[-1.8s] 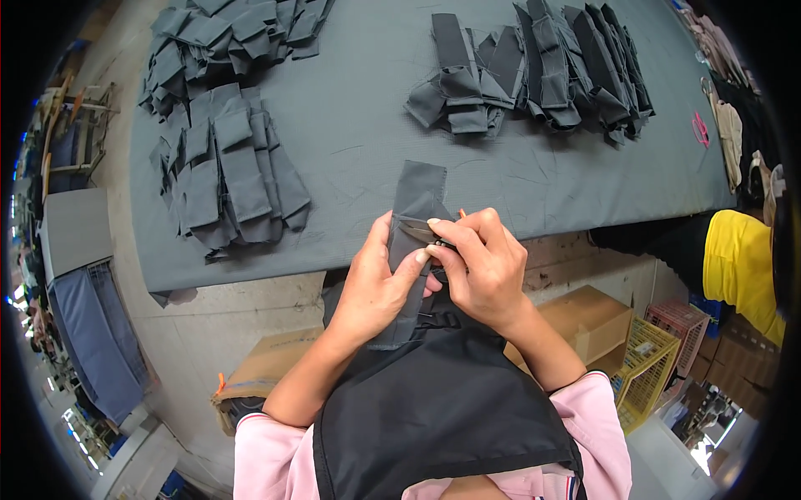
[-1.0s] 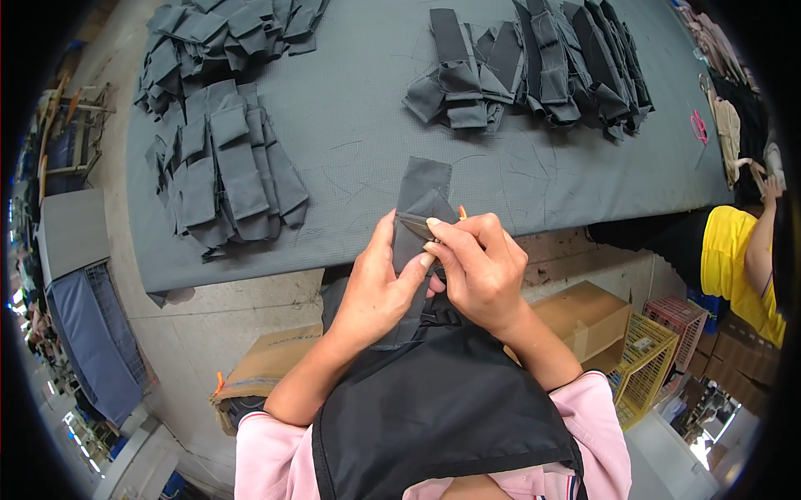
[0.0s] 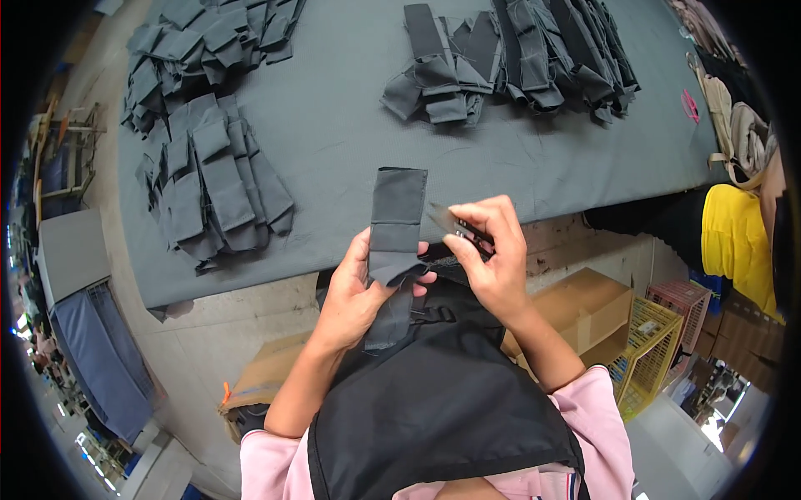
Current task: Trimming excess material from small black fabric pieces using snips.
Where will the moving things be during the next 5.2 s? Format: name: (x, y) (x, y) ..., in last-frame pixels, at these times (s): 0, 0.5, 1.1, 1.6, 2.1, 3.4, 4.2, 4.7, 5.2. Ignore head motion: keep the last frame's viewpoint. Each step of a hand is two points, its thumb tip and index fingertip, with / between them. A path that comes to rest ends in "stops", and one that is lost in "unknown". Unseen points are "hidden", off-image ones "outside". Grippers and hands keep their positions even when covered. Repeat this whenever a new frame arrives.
dark gray fabric strip with loop: (394, 255) (393, 252) (395, 252) (398, 252) (398, 254) (383, 226) (378, 237) (371, 261) (375, 255)
black thread snips with orange cord: (461, 227) (450, 235) (454, 236) (431, 233) (418, 234) (423, 253) (420, 258) (403, 254) (403, 267)
left hand: (403, 267)/(397, 227) (405, 265)/(400, 223) (405, 268)/(404, 223) (408, 270)/(402, 219) (408, 275)/(403, 221) (379, 222)/(381, 196) (379, 237)/(382, 200) (387, 276)/(367, 199) (380, 284)/(377, 202)
right hand: (449, 238)/(460, 212) (448, 243)/(455, 219) (452, 241)/(460, 216) (435, 240)/(435, 214) (423, 244)/(422, 215) (426, 266)/(429, 240) (428, 263)/(425, 243) (408, 265)/(401, 244) (417, 273)/(403, 251)

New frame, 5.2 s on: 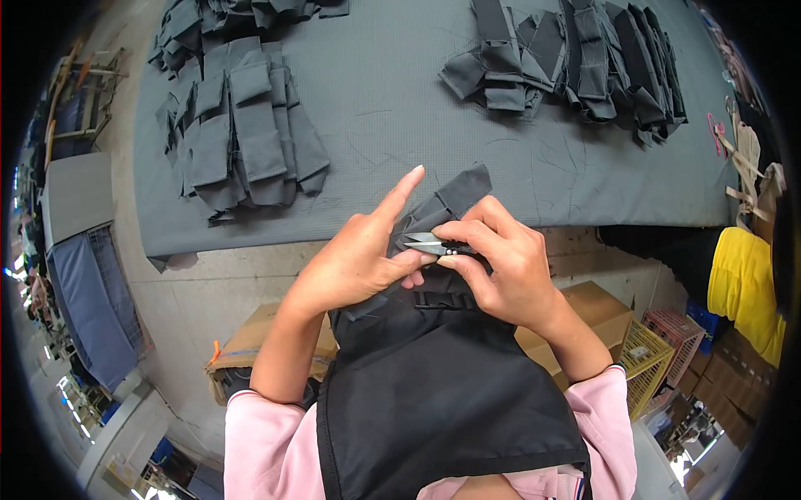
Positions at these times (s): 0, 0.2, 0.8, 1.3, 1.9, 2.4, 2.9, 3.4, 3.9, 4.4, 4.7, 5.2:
dark gray fabric strip with loop: (411, 230) (414, 231) (388, 179) (389, 171) (434, 218) (427, 242) (421, 242) (423, 245) (424, 249) (438, 175) (441, 199) (415, 211)
black thread snips with orange cord: (442, 247) (439, 250) (476, 223) (472, 238) (511, 148) (473, 166) (473, 240) (474, 243) (467, 238) (468, 196) (477, 161) (486, 240)
left hand: (412, 262)/(420, 175) (412, 268)/(427, 178) (391, 158)/(396, 148) (376, 134)/(399, 139) (431, 219)/(407, 183) (451, 270)/(420, 232) (436, 274)/(426, 223) (439, 279)/(418, 231) (438, 299)/(422, 233) (449, 196)/(435, 144) (470, 273)/(452, 204) (438, 280)/(417, 175)
right hand: (453, 256)/(445, 230) (450, 257)/(444, 232) (468, 228)/(467, 202) (452, 248)/(455, 216) (485, 148)/(484, 159) (444, 181)/(445, 169) (473, 249)/(480, 228) (474, 252)/(477, 227) (468, 249)/(469, 226) (451, 204)/(454, 200) (461, 167)/(466, 184) (474, 245)/(486, 218)

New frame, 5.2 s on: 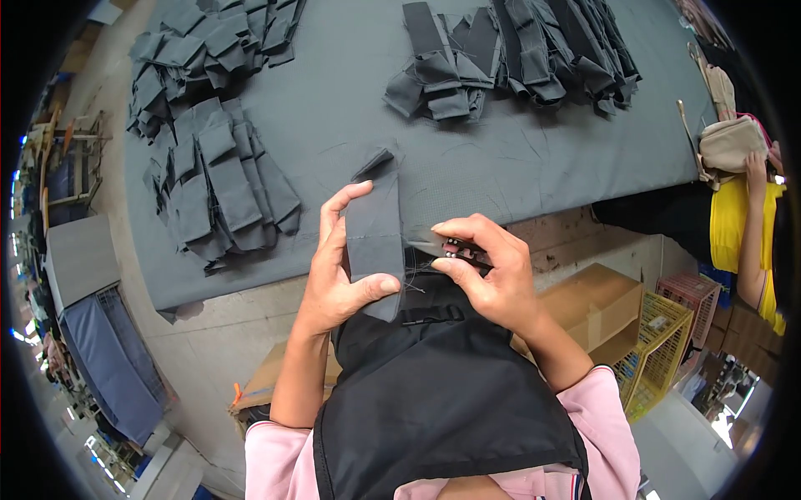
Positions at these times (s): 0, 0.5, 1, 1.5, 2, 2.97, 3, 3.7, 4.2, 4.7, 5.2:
dark gray fabric strip with loop: (376, 234) (384, 241) (377, 242) (379, 228) (383, 228) (373, 205) (372, 202) (389, 204) (367, 195) (362, 195) (360, 194)
black thread snips with orange cord: (448, 247) (442, 247) (446, 255) (438, 257) (433, 255) (465, 207) (472, 219) (447, 233) (444, 261) stops
left hand: (405, 293)/(376, 199) (389, 292)/(400, 212) (400, 297)/(389, 207) (416, 295)/(385, 207) (426, 304)/(395, 219) (411, 265)/(386, 198) (401, 251)/(381, 194) (402, 271)/(394, 204) (391, 261)/(376, 208) (389, 262)/(372, 208) (386, 262)/(364, 208)
right hand: (438, 254)/(444, 227) (431, 260)/(436, 233) (438, 262)/(448, 242) (434, 268)/(444, 246) (425, 263)/(438, 247) (431, 208)/(443, 215) (432, 218)/(443, 223) (429, 248)/(428, 218) (446, 271)/(452, 250) (440, 273)/(443, 252) (439, 269)/(444, 249)

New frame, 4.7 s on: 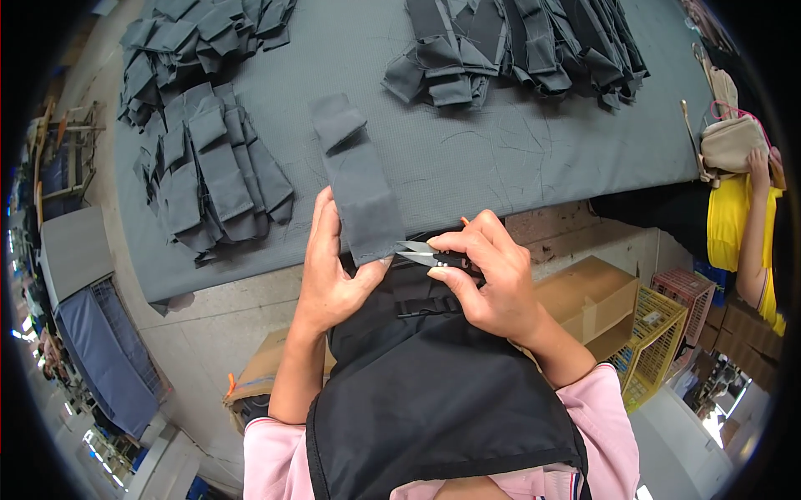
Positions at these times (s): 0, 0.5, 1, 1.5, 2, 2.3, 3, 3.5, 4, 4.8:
dark gray fabric strip with loop: (357, 182) (355, 182) (361, 185) (361, 185) (376, 191) (374, 192) (383, 211) (389, 214) (396, 239) (393, 211)
black thread snips with orange cord: (436, 256) (437, 252) (434, 259) (434, 256) (420, 262) (424, 257) (429, 205) (426, 225) (428, 232) (430, 261)
left hand: (385, 254)/(367, 196) (382, 254)/(359, 196) (386, 257)/(370, 201) (390, 255)/(367, 203) (390, 264)/(374, 202) (396, 263)/(377, 203) (380, 233)/(376, 229) (384, 230)/(370, 245) (390, 257)/(374, 259) (388, 227)/(366, 258)
right hand: (439, 266)/(442, 245) (438, 262)/(444, 242) (438, 267)/(441, 247) (436, 264)/(439, 245) (423, 270)/(427, 250) (425, 269)/(428, 242) (408, 223)/(402, 220) (432, 239)/(437, 213) (438, 240)/(432, 215) (424, 252)/(411, 224)

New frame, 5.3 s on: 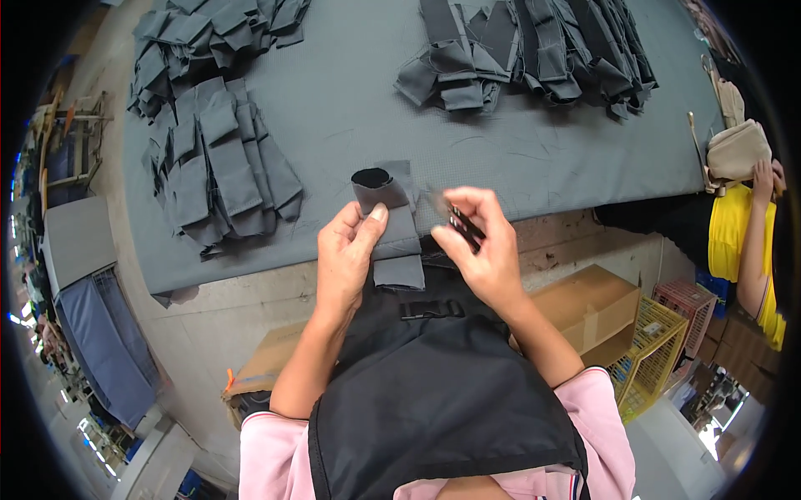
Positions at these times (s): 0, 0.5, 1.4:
dark gray fabric strip with loop: (393, 227) (389, 232) (393, 247)
black thread snips with orange cord: (457, 221) (443, 248) (425, 267)
left hand: (382, 206)/(382, 222) (375, 205)/(385, 200) (385, 219)/(377, 238)
right hand: (435, 226)/(449, 203) (432, 257)/(437, 234) (429, 277)/(435, 258)

